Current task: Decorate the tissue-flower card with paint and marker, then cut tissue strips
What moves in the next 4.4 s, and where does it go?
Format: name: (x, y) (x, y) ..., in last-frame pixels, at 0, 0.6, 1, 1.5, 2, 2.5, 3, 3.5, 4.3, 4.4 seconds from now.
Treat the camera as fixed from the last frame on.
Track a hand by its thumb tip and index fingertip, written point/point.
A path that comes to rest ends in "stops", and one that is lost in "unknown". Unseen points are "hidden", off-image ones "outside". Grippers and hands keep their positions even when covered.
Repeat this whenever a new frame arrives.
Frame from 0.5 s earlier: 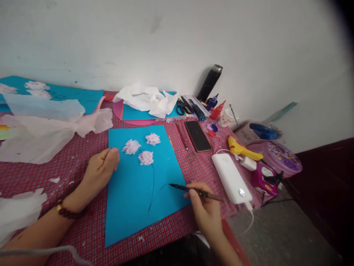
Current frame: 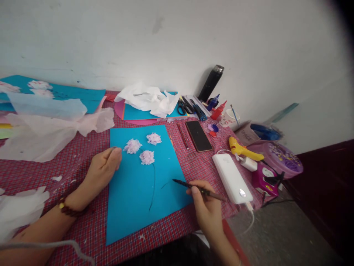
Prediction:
thin black brush pen with brown end: (199, 190) (195, 192) (199, 192) (201, 192) (198, 193) (192, 196) (192, 193) (191, 197) (179, 206) (177, 204)
left hand: (99, 146)/(95, 163) (99, 146)/(95, 163) (100, 147)/(95, 163) (100, 147)/(96, 162) (101, 147)/(96, 162) (101, 148)/(96, 162) (102, 148)/(94, 162) (104, 148)/(95, 161) stops
right hand: (172, 184)/(169, 182) (167, 187)/(163, 185) (171, 185)/(168, 184) (171, 186)/(168, 184) (170, 188)/(166, 185) (164, 193)/(161, 190) (167, 191)/(164, 187) (170, 200)/(167, 197) (157, 209)/(155, 212) (156, 208)/(154, 209)

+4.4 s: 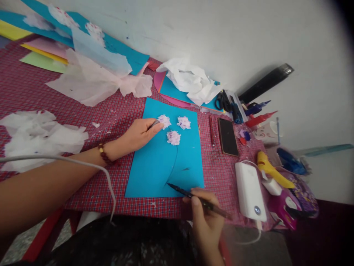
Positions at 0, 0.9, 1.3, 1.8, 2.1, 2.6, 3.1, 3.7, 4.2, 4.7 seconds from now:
thin black brush pen with brown end: (199, 200) (197, 202) (203, 204) (226, 138) (212, 129) (216, 132) (224, 128) (220, 130) (221, 139) (212, 141)
slim brush pen cap: (153, 125) (153, 125) (153, 126) (149, 126) (148, 124) (157, 132) (154, 130) (164, 136) (161, 141) (162, 141)
left hand: (141, 121)/(126, 129) (141, 122)/(127, 129) (142, 121)/(127, 129) (139, 117)/(130, 130) (137, 116)/(131, 130) (140, 126)/(141, 130) (140, 122)/(136, 135) (144, 132)/(134, 141) stops
right hand: (174, 194)/(172, 194) (170, 196)/(169, 195) (182, 197)/(179, 197) (201, 129)/(194, 129) (190, 120)/(185, 124) (193, 125)/(188, 127) (202, 123)/(197, 125) (191, 125)/(186, 126) (192, 129)/(188, 130) (191, 133)/(186, 134)

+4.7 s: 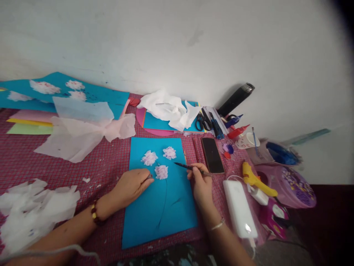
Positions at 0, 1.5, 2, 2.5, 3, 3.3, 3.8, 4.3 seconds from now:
thin black brush pen with brown end: (192, 169) (192, 165) (193, 165) (192, 165) (190, 170) (188, 173) stops
right hand: (173, 164)/(170, 164) (171, 162)/(168, 162) (171, 162)/(168, 161) (170, 161)/(167, 160) (168, 165)/(166, 167) (166, 169)/(164, 172) (164, 172)/(162, 175) (168, 170)/(167, 171)

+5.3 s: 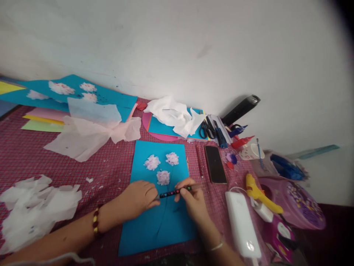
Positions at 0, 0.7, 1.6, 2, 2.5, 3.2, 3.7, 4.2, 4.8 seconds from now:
thin black brush pen with brown end: (178, 191) (168, 203) (194, 214) (188, 231) (179, 235) hidden hidden hidden hidden
left hand: (139, 199)/(130, 197) (126, 206)/(143, 187) (134, 195)/(139, 182) (138, 215)/(138, 208) (139, 222)/(140, 208) (130, 191)/(135, 178) (129, 184)/(132, 173) (129, 183)/(132, 175) (130, 184)/(133, 178)
right hand: (159, 185)/(158, 186) (149, 198)/(146, 199) (172, 201)/(164, 201) (168, 216)/(161, 219) (163, 225)/(161, 225) (202, 160)/(204, 157) (204, 167)/(208, 164) (203, 165)/(207, 161) unknown

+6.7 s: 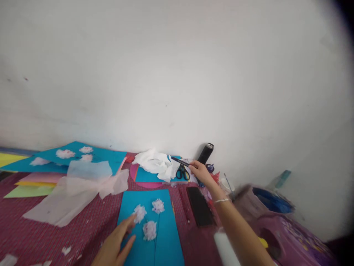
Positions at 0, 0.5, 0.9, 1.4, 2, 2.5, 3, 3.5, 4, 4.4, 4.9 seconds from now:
thick black marker with blue end: (181, 162) (168, 256) (175, 233) (185, 215) (226, 199) (237, 206) (234, 206) (230, 204) (189, 206) (180, 213) (180, 216)
black marker cap: (174, 158) outside (145, 255) (133, 255) outside outside outside outside (135, 258) (134, 259) (132, 263)
left hand: (112, 233)/(116, 218) (122, 257)/(122, 250) (123, 254)/(115, 259) (116, 249)/(104, 261) (117, 253)/(106, 261) unknown
right hand: (167, 164)/(166, 165) (142, 240)/(140, 236) (152, 219)/(152, 227) (172, 206)/(170, 212) (216, 191)/(206, 192) (207, 195)/(205, 192) (205, 196)/(202, 194) (202, 193)/(203, 194) (175, 200)/(171, 202) (158, 209)/(160, 210) (156, 211)/(157, 211)

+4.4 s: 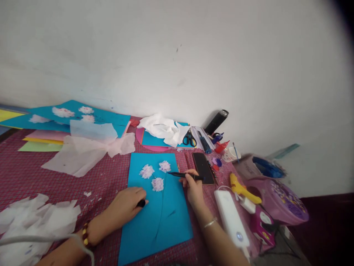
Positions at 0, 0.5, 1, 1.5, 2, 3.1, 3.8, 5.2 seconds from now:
thick black marker with blue end: (185, 175) (185, 177) (184, 178) (185, 177) (186, 182) (186, 189) (255, 176) (188, 192)
black marker cap: (141, 203) (140, 205) (139, 206) (140, 206) (139, 206) (140, 206) (133, 211) (141, 205)
right hand: (164, 170)/(165, 171) (161, 172)/(163, 172) (161, 172)/(162, 172) (163, 171)/(163, 172) (163, 175)/(164, 177) (163, 181)/(164, 183) (223, 160)/(218, 162) (165, 185)/(164, 185)

